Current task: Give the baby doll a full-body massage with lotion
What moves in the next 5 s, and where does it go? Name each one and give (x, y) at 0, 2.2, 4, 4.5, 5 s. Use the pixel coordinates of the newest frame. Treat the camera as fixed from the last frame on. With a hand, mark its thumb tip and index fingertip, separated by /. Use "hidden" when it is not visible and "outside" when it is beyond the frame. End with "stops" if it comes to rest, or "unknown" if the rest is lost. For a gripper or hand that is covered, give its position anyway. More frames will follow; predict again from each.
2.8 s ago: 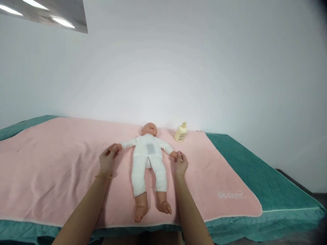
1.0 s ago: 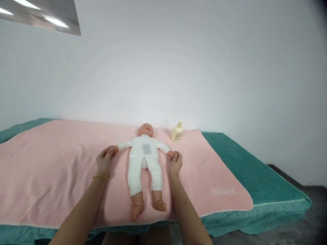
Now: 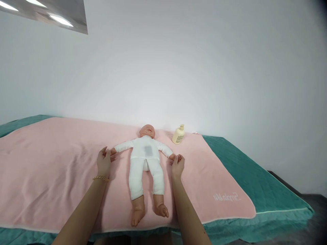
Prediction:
left hand: (110, 151)/(108, 147) (124, 208)/(117, 198) (125, 212)/(121, 201) unknown

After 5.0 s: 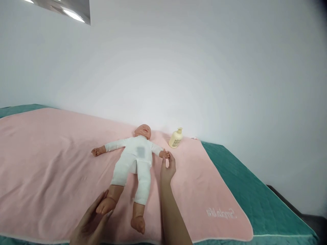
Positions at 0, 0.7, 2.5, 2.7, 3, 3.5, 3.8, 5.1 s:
left hand: (106, 209)/(103, 195) (128, 167)/(124, 157) (92, 235)/(94, 216) (93, 229)/(94, 213) (102, 203)/(100, 188) (120, 173)/(117, 158) (124, 168)/(122, 155) (97, 224)/(97, 206)
right hand: (165, 157)/(167, 152) (148, 161)/(144, 155) (173, 158)/(173, 158) (173, 157)/(174, 155) (160, 158)/(163, 152) (149, 161)/(144, 156) (148, 162)/(141, 158) unknown

